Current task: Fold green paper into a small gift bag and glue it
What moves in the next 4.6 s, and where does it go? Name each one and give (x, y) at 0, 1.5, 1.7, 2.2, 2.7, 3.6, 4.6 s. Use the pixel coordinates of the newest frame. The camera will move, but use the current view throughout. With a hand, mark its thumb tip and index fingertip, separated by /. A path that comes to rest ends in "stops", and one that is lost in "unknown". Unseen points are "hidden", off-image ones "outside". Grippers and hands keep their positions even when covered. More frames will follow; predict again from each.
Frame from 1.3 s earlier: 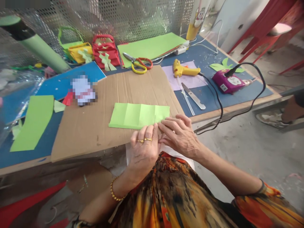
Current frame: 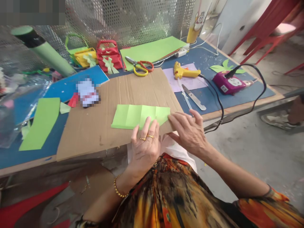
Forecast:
creased green paper strip: (141, 117) (140, 117) (138, 121) (139, 122) (140, 115) (138, 134) (131, 120)
left hand: (157, 135)/(162, 121) (164, 136)/(160, 122) (164, 135)/(158, 121) (163, 138)/(161, 123) (117, 133)/(121, 126) (126, 123)/(126, 115) (126, 99)/(122, 102)
right hand: (166, 129)/(168, 117) (162, 133)/(157, 121) (165, 133)/(157, 121) (160, 131)/(155, 120) (155, 131)/(156, 114) (128, 109)/(130, 106) (130, 90)/(134, 92)

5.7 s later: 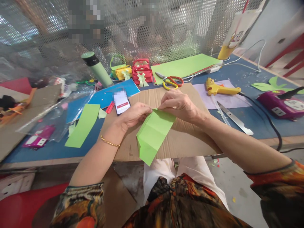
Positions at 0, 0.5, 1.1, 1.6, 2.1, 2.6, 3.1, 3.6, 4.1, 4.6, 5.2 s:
left hand: (153, 114)/(151, 117) (151, 115)/(153, 116) (159, 113)/(152, 118) (159, 113)/(152, 118) (160, 114)/(155, 119) (162, 115)/(154, 119) (160, 115)/(153, 120) stops
right hand: (160, 107)/(159, 113) (161, 111)/(159, 117) (160, 114)/(160, 119) (157, 112)/(162, 116) (157, 116)/(161, 116) (156, 116)/(162, 116) (156, 117)/(163, 117) (156, 118)/(164, 117) (157, 118)/(164, 117) (156, 112)/(168, 115) (157, 111)/(168, 115)

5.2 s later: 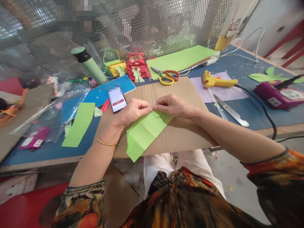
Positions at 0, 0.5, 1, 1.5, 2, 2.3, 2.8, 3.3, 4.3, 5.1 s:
left hand: (153, 111)/(144, 115) (158, 110)/(142, 114) (160, 111)/(143, 114) (156, 109)/(143, 114) (161, 109)/(144, 113) (153, 99)/(149, 108) (156, 112)/(148, 113) (156, 112)/(145, 116) (156, 113)/(142, 115) (153, 113)/(142, 115)
right hand: (153, 107)/(164, 111) (155, 109)/(160, 112) (154, 109)/(162, 111) (156, 108)/(164, 111) (153, 108)/(163, 111) (155, 109)/(162, 113) (156, 110)/(163, 114) (154, 95)/(158, 108) (154, 110)/(161, 113) (160, 105)/(167, 110)

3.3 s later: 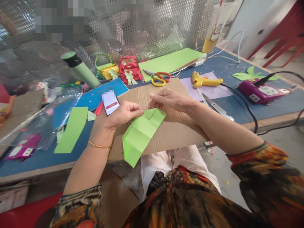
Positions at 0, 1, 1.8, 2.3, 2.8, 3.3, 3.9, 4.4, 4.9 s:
creased green paper strip: (143, 133) (143, 136) (140, 133) (140, 134) (147, 137) (144, 133) (144, 135) (141, 138) (143, 135)
left hand: (149, 113)/(138, 118) (148, 114)/(135, 116) (146, 114)/(135, 117) (147, 115)/(137, 117) (150, 115)/(140, 119) (151, 111)/(135, 115) (152, 114)/(136, 118) (151, 120)/(141, 120) (147, 114)/(133, 117)
right hand: (145, 97)/(151, 109) (147, 112)/(154, 114) (152, 106)/(159, 111) (149, 108)/(155, 112) (150, 112)/(153, 115) (151, 111)/(155, 113) (151, 112)/(156, 114) (148, 114)/(153, 116) (150, 111)/(154, 113)

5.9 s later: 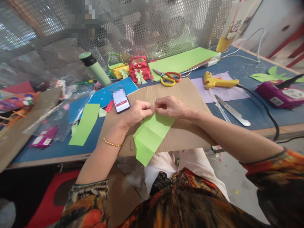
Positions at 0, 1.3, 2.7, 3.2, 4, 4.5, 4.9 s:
creased green paper strip: (152, 135) (151, 133) (140, 88) (148, 83) (144, 80) stops
left hand: (153, 113)/(148, 116) (152, 110)/(143, 113) (123, 85)/(121, 92) (135, 86)/(130, 87) (140, 86)/(133, 95) (140, 87)/(135, 93) (140, 86)/(135, 92)
right hand: (159, 111)/(159, 112) (156, 109)/(161, 112) (160, 82)/(154, 91) (153, 99)/(160, 102) (157, 90)/(165, 98) (163, 81)/(173, 89) (157, 85)/(161, 95)

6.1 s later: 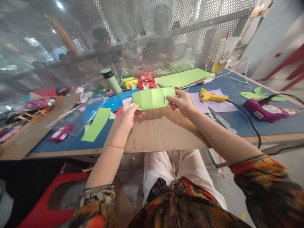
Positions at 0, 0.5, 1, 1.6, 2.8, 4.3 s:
creased green paper strip: (152, 98) (156, 118) stops
left hand: (141, 104)/(137, 100) (146, 130)/(148, 124) (152, 134)/(155, 127) (156, 135)/(155, 127) (150, 132)/(149, 128) (149, 132)/(151, 130)
right hand: (163, 94)/(169, 97) (175, 117)/(173, 117) (164, 132)/(163, 132) (165, 132)/(168, 134) stops

